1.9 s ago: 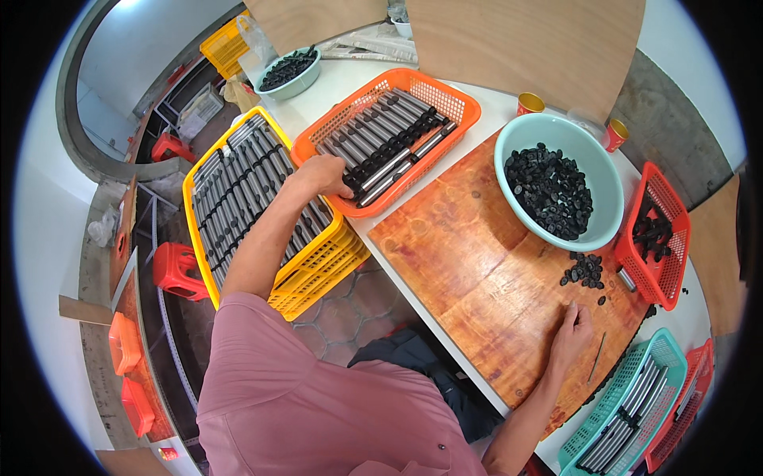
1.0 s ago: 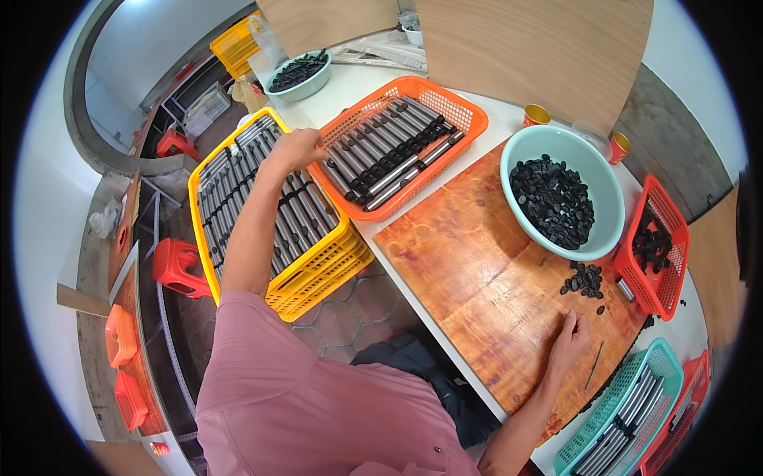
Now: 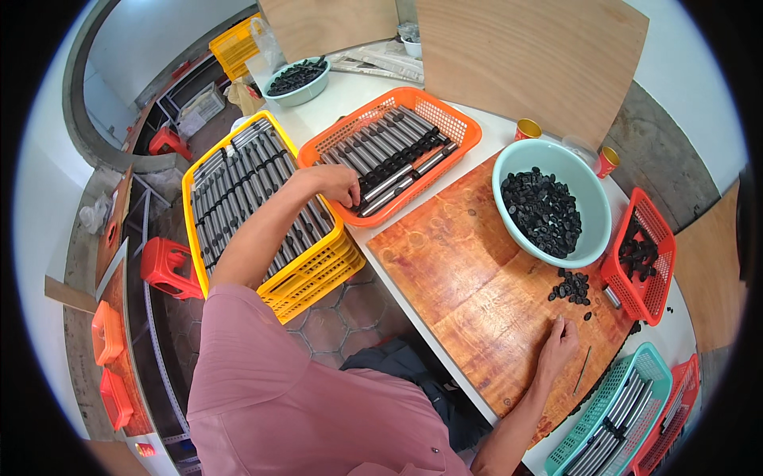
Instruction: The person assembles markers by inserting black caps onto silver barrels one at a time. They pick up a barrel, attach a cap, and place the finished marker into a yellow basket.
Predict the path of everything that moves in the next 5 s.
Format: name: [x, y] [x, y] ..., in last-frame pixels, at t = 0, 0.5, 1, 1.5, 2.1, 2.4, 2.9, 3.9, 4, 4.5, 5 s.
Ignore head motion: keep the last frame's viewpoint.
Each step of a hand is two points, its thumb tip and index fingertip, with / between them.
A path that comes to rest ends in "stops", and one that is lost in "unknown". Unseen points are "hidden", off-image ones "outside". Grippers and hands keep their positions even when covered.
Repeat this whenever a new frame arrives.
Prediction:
silver barrel with black end: hidden hidden hidden hidden hidden [624, 398] [624, 398] [621, 388] [628, 390] [558, 355] [524, 334]
left hand: [348, 206]/[356, 202] [344, 202]/[351, 201] [316, 158]/[322, 150] [317, 164]/[318, 162] [318, 157]/[323, 154] [312, 154]/[315, 140] [479, 277]/[485, 268] [498, 321]/[502, 319] [498, 322]/[502, 320] [553, 349]/[565, 334] [533, 329]/[540, 326]
right hand: [562, 317]/[556, 328] [563, 317]/[557, 329] [563, 318]/[557, 329] [563, 318]/[557, 331] [558, 321]/[554, 326] [553, 316]/[552, 318] [490, 472]/outside [606, 406]/[608, 408] [615, 409]/[616, 415] [538, 379]/[538, 373] [536, 358]/[535, 355]

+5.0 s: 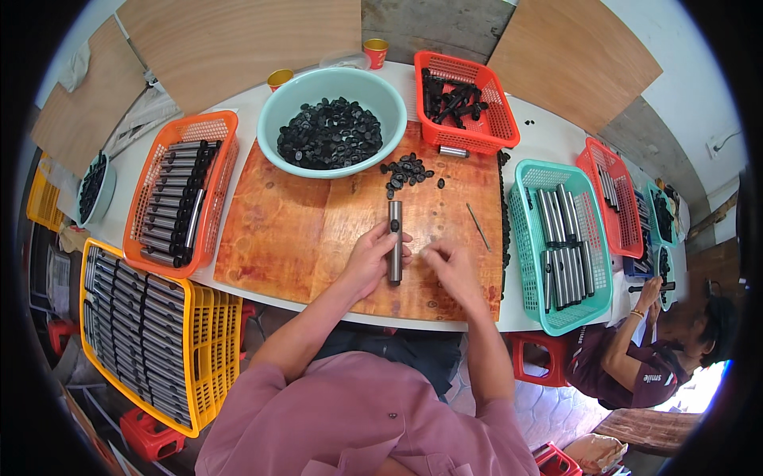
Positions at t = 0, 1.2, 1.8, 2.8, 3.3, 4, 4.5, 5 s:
silver barrel with black end: [395, 243] [391, 245] [392, 246] [393, 247] [394, 249] [399, 257] [407, 256] [410, 262]
small black oval cap: hidden [424, 208] [422, 209] [398, 229] [398, 231] hidden hidden hidden
left hand: [397, 234]/[404, 225] [391, 235]/[398, 225] [388, 234]/[400, 226] [391, 235]/[398, 217] [391, 235]/[398, 220] [402, 230]/[414, 241] [415, 237]/[419, 252] [420, 249]/[425, 256]
right hand: [424, 252]/[423, 250] [432, 206]/[437, 199] [424, 213]/[430, 208] [404, 237]/[406, 225] [405, 238]/[405, 227] [426, 238]/[424, 231] [432, 222]/[431, 213] [435, 231]/[437, 217]

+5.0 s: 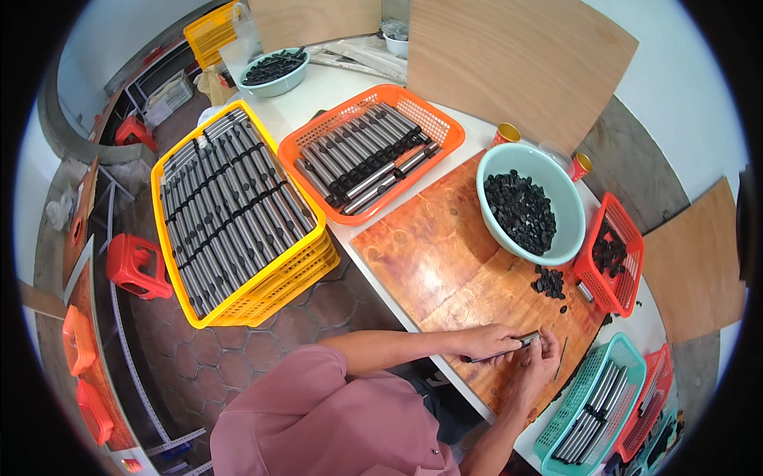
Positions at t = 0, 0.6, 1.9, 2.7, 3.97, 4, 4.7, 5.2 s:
silver barrel with black end: [503, 347] [520, 333] [526, 328] [525, 322] [414, 146] stops
left hand: [519, 344]/[515, 351] [508, 340]/[517, 328] [511, 333]/[518, 323] [515, 333]/[522, 318] [414, 154]/[411, 146] [413, 155]/[410, 147] [401, 127]/[397, 125] [412, 141]/[404, 138]
right hand: [535, 338]/[542, 329] [531, 340]/[534, 330] [541, 300]/[544, 304] [564, 318]/[553, 317] [555, 310]/[548, 318] stops

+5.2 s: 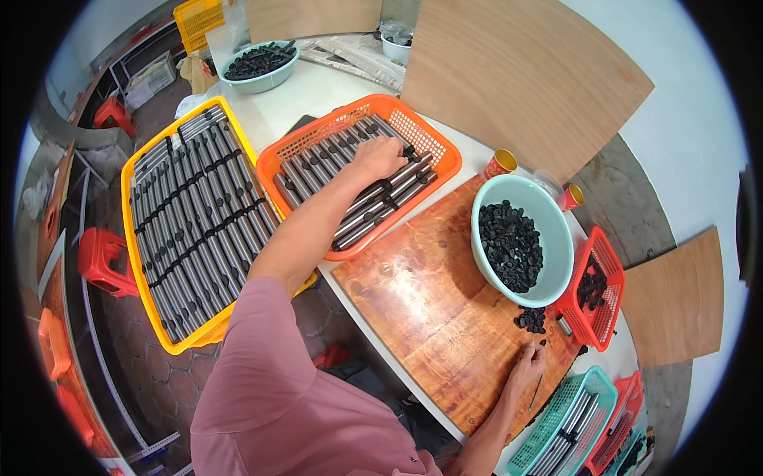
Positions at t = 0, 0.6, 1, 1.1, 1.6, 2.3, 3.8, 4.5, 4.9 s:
silver barrel with black end: hidden hidden outside outside outside [563, 461] [541, 357] [536, 351] [536, 351]
left hand: [405, 162]/[397, 157] [413, 129]/[422, 117] [483, 324]/[487, 319] [475, 339]/[479, 336] [478, 364]/[487, 363] outside [515, 324]/[524, 335] [515, 316]/[524, 328] [514, 317]/[523, 329]
right hand: [532, 343]/[526, 351] [525, 339]/[525, 339] [520, 361]/[522, 359] [520, 382]/[523, 380] [541, 464]/[543, 462] [528, 463]/[532, 465] [525, 366]/[526, 364] [528, 342]/[527, 342] [531, 348]/[533, 342]

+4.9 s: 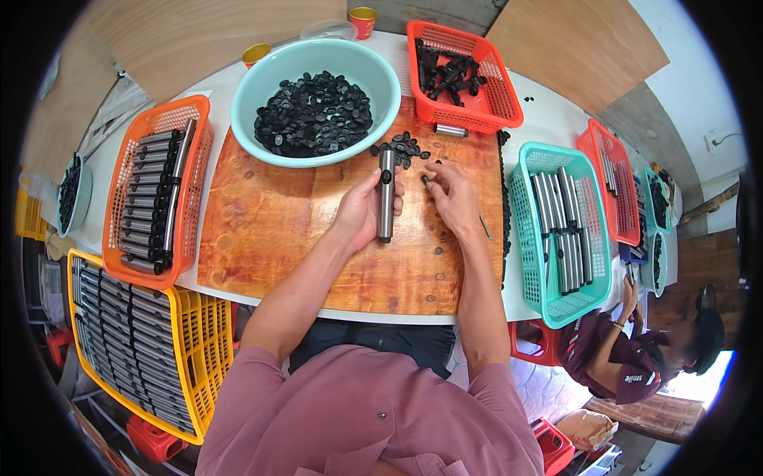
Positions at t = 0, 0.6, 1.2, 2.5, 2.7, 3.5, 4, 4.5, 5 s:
silver barrel with black end: [386, 196] [390, 197] [396, 199] [403, 206] [400, 214] [416, 224] [407, 241] [414, 248] [415, 248]
small black oval cap: [424, 178] [420, 189] [421, 190] [406, 188] hidden hidden hidden hidden hidden
left hand: [377, 170]/[402, 171] [382, 171]/[405, 170] [391, 179]/[406, 174] [401, 184]/[415, 178] [400, 188]/[414, 192] [406, 202]/[415, 208] [395, 228]/[395, 215] [387, 239]/[392, 221] [389, 242]/[392, 223]
right hand: [435, 180]/[433, 172] [437, 185]/[431, 174] [426, 194]/[428, 185] [412, 199]/[414, 184] [417, 190]/[422, 171] [423, 189]/[425, 165] [414, 210]/[407, 195] [412, 231]/[409, 216] [411, 229]/[412, 221]

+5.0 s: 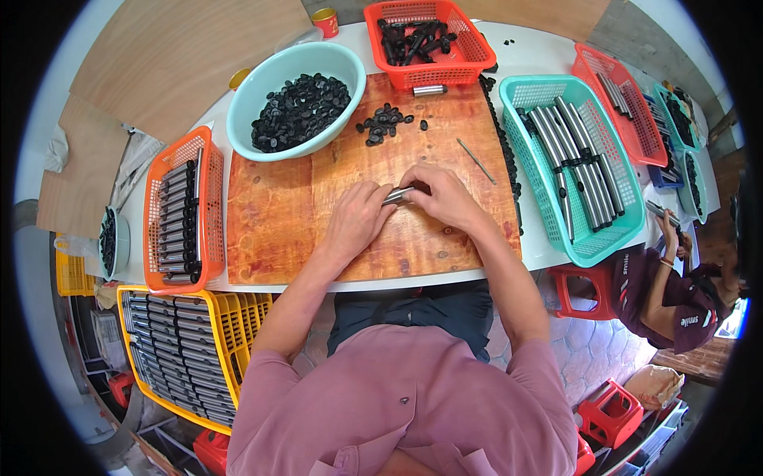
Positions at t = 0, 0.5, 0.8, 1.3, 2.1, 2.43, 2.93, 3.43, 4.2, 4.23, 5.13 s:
silver barrel with black end: [391, 198] [389, 199] [388, 200] [389, 202] [367, 209] [371, 212] [344, 217] [179, 181] [220, 160] [219, 159] hidden
left hand: [392, 209]/[389, 189] [394, 208]/[389, 194] [393, 208]/[388, 195] [392, 211]/[387, 200] [354, 186]/[376, 195] [370, 186]/[383, 195] [346, 197]/[357, 198] [182, 172]/[178, 168] [225, 152]/[211, 151] [225, 152]/[211, 150] [202, 158]/[200, 160]
right hand: [409, 191]/[409, 184] [391, 155]/[398, 152] [388, 157]/[399, 151] [387, 161]/[399, 155] [418, 136]/[418, 149] [419, 138]/[417, 149] [423, 136]/[423, 147] [424, 141]/[431, 151] [424, 140]/[432, 150] [423, 140]/[432, 150] [408, 154]/[411, 158]

